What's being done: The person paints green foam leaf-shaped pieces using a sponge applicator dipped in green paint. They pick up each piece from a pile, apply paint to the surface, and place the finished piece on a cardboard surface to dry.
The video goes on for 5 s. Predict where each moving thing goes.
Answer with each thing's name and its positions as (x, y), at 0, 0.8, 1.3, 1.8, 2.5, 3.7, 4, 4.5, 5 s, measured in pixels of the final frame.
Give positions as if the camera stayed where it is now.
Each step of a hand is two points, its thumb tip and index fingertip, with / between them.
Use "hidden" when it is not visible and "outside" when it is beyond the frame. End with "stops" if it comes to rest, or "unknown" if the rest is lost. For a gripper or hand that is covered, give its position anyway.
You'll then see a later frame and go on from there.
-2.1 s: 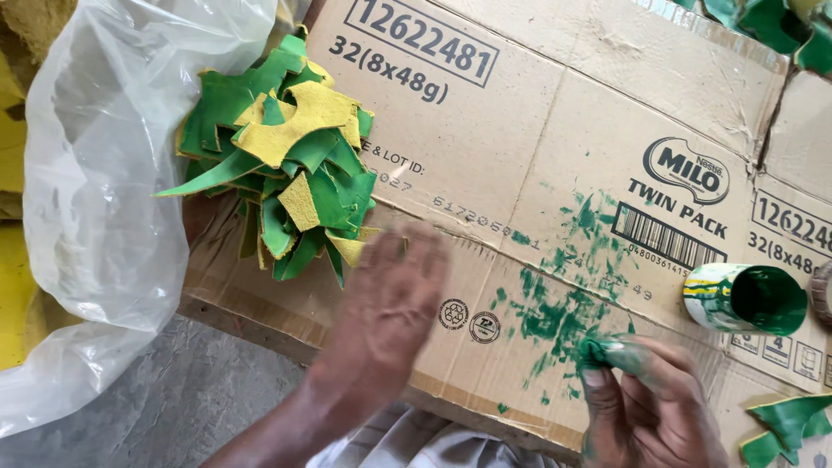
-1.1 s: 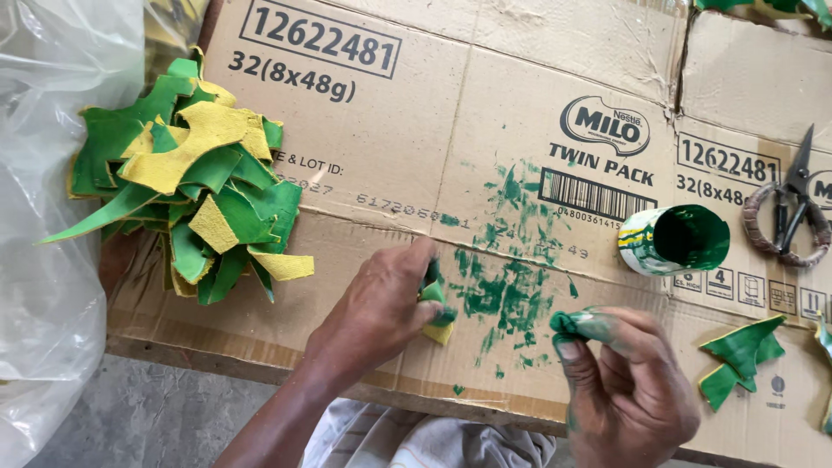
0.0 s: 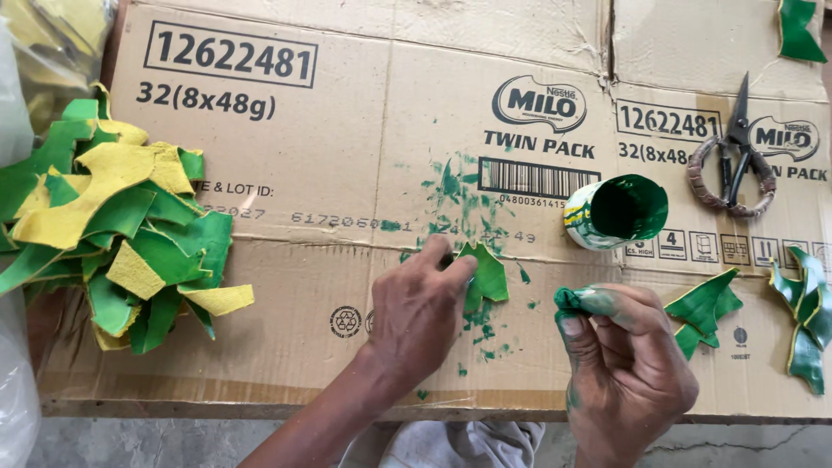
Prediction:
green-stained sponge applicator: (569, 300) (625, 219) (622, 218) (523, 269) (476, 273) (501, 274) (506, 251) (458, 239) (453, 268)
small green foam piece with yellow tip: (484, 276) (483, 281) (485, 280) (487, 263) (475, 264) (474, 270) (469, 265) (455, 276) (453, 289)
left hand: (452, 283)/(467, 263) (454, 325)/(484, 293) (458, 319)/(489, 288) (456, 318)/(472, 284) (436, 333)/(446, 302) (438, 351)/(453, 309) (441, 356)/(455, 311) (433, 330)/(440, 292) (432, 248)/(458, 235)
right hand: (567, 312)/(594, 293) (639, 229)/(636, 214) (631, 222)/(630, 215) (525, 283)/(529, 264) (478, 280)/(480, 269) (502, 277)/(505, 265) (501, 258)/(509, 248) (458, 250)/(460, 233) (461, 279)/(452, 261)

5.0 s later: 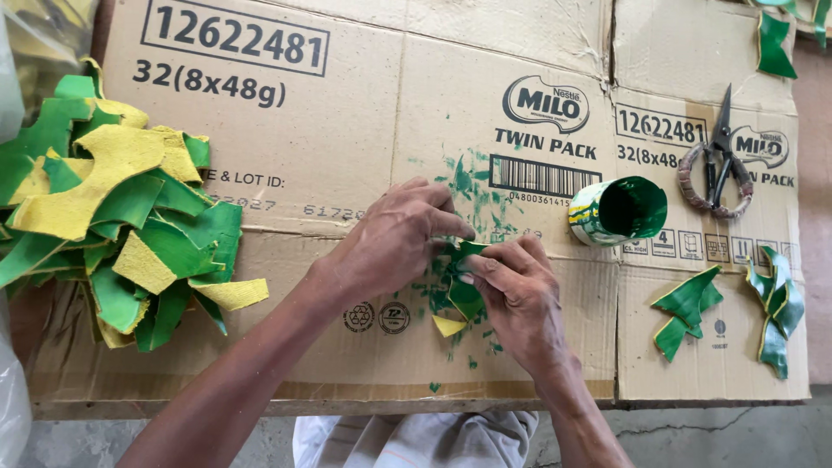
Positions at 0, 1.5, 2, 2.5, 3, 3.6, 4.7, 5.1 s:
green-stained sponge applicator: (464, 265) (485, 286) (494, 270) (529, 250) (488, 323) (518, 297) (490, 245) (464, 331)
small green foam piece with yellow tip: (463, 286) (483, 266) (480, 259) (490, 260) (488, 263) (483, 264) (472, 270) (478, 262)
left hand: (442, 244)/(468, 231) (452, 263)/(466, 238) (447, 268)/(465, 229) (453, 267)/(469, 228) (453, 269)/(463, 238) (445, 275)/(461, 243) (442, 273)/(452, 237) (442, 272)/(454, 231)
right hand: (471, 275)/(464, 259) (491, 291)/(499, 278) (495, 277)/(504, 267) (528, 253)/(539, 248) (498, 324)/(503, 310) (512, 304)/(521, 289) (490, 256)/(492, 244) (477, 335)/(478, 317)

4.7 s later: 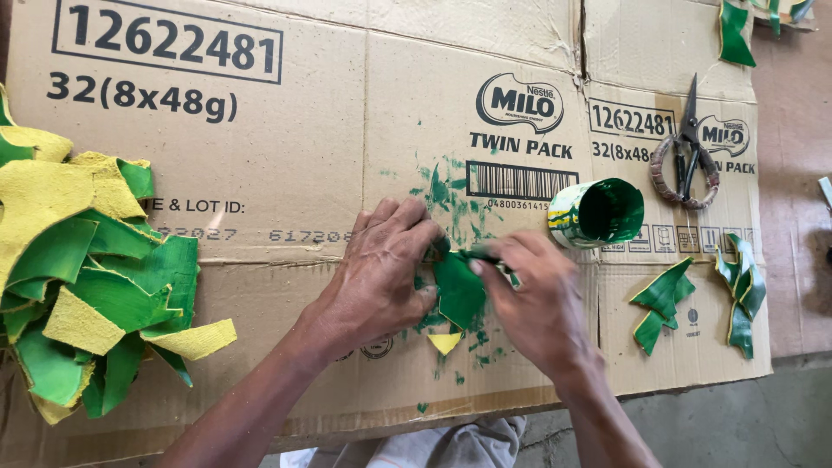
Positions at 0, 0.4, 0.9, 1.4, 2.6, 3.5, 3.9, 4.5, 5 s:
green-stained sponge applicator: (473, 256) (451, 348) (464, 389) (499, 396) (706, 119) (715, 126) (687, 223) (461, 257) (265, 318)
small green foam piece with yellow tip: (458, 291) (463, 282) (475, 278) hidden outside outside stops
arch-shaped green foam piece with yellow back: (36, 202) (36, 202) (36, 202) (36, 202) (36, 202) (36, 202) (36, 202) (36, 202) (163, 180)
left hand: (425, 291)/(433, 253) (425, 290)/(435, 246) (427, 298)/(438, 237) (453, 267)/(524, 258) (632, 59)/(660, 33) (642, 51)/(685, 5) (599, 122)/(632, 85) (122, 190)/outside (94, 259)/outside
right hand: (474, 268)/(474, 255) (464, 351)/(464, 333) (469, 404)/(478, 385) (506, 406)/(519, 387) (710, 130)/(726, 112) (722, 135)/(737, 117) (649, 218)/(670, 195) (470, 256)/(484, 226) (289, 313)/(286, 281)

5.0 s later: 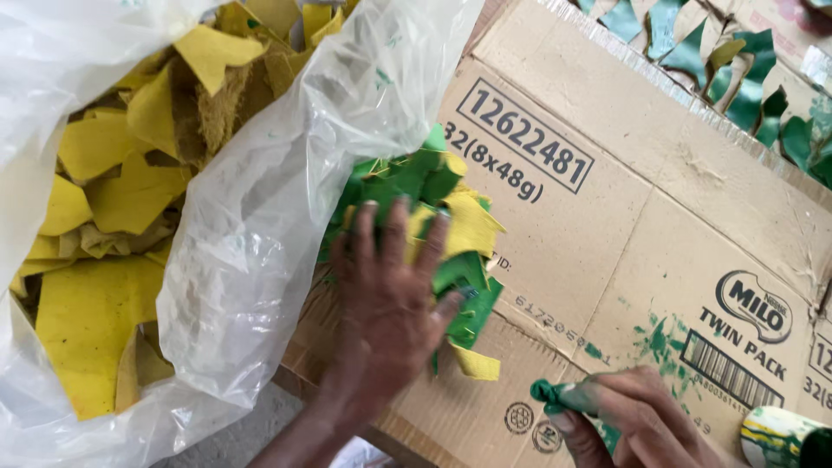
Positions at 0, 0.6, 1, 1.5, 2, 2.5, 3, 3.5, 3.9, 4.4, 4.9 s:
green-stained sponge applicator: (547, 393) (613, 429) outside outside outside outside outside outside outside (691, 462) (700, 379)
arch-shaped green foam piece with yellow back: (435, 229) (476, 261) (609, 271) (615, 395) (584, 354) (574, 335) (567, 352) (581, 355) (605, 352) (623, 352) (633, 367)
left hand: (465, 296)/(443, 209) (497, 317)/(513, 273) (645, 339)/(678, 306) (717, 433)/(719, 416) (661, 397)/(679, 382) (638, 447)/(673, 403) (641, 461)/(637, 372) (650, 455)/(660, 387) (649, 445)/(673, 378) (625, 455)/(674, 369) (621, 457)/(661, 369)
right hand: (558, 398)/(583, 384) (619, 435)/(645, 422) outside outside outside outside outside outside outside outside (700, 386)/(707, 378)

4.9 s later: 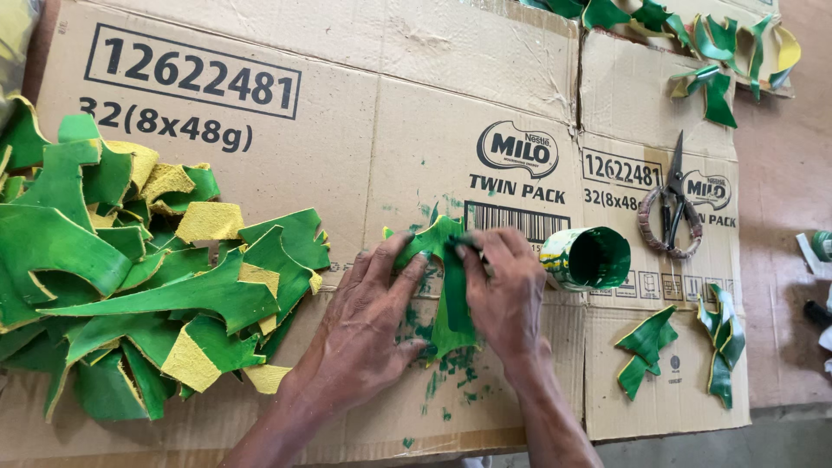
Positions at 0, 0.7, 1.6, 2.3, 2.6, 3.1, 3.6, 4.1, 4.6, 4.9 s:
green-stained sponge applicator: (459, 241) (450, 316) (442, 353) (463, 285) (460, 194) (453, 275) (479, 411) (471, 226) (446, 251) (433, 269)
left hand: (422, 349)/(417, 253) (405, 315)/(416, 255) (404, 312)/(417, 255) (413, 322)/(418, 255) (416, 325)/(416, 256) (400, 310)/(415, 253) (409, 304)/(420, 254) (402, 316)/(414, 262) (416, 335)/(425, 294) (427, 338)/(423, 304)
right hand: (462, 247)/(463, 237) (453, 324)/(454, 311) (440, 358)/(444, 346) (469, 294)/(473, 281) (464, 197)/(467, 189) (458, 285)/(457, 275) (490, 416)/(491, 402) (472, 244)/(478, 218) (454, 261)/(456, 246) (441, 273)/(437, 261)

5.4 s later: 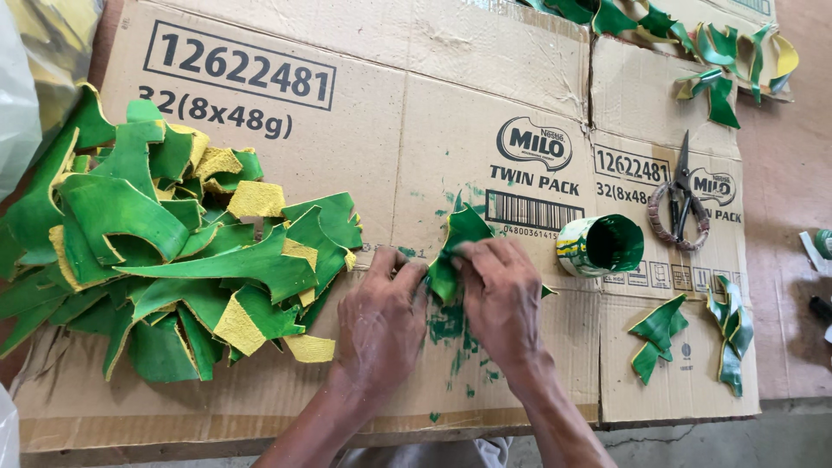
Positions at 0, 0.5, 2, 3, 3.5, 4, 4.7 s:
green-stained sponge applicator: (455, 255) (434, 271) (487, 250) (491, 233) (474, 335) (478, 417) (530, 368)
arch-shaped green foam piece with yellow back: (465, 227) (469, 235) (481, 256) (479, 253) (490, 255) (500, 263) (528, 247)
left hand: (423, 291)/(425, 271) (409, 286)/(409, 267) (446, 306)/(431, 290) (441, 303)/(427, 290) (433, 300)/(427, 288) (442, 293)/(439, 260) (491, 261)/(502, 196)
right hand: (460, 258)/(459, 248) (450, 278)/(443, 264) (486, 256)/(491, 249) (498, 240)/(494, 230) (504, 348)/(481, 337) (489, 425)/(489, 406) (540, 380)/(550, 366)

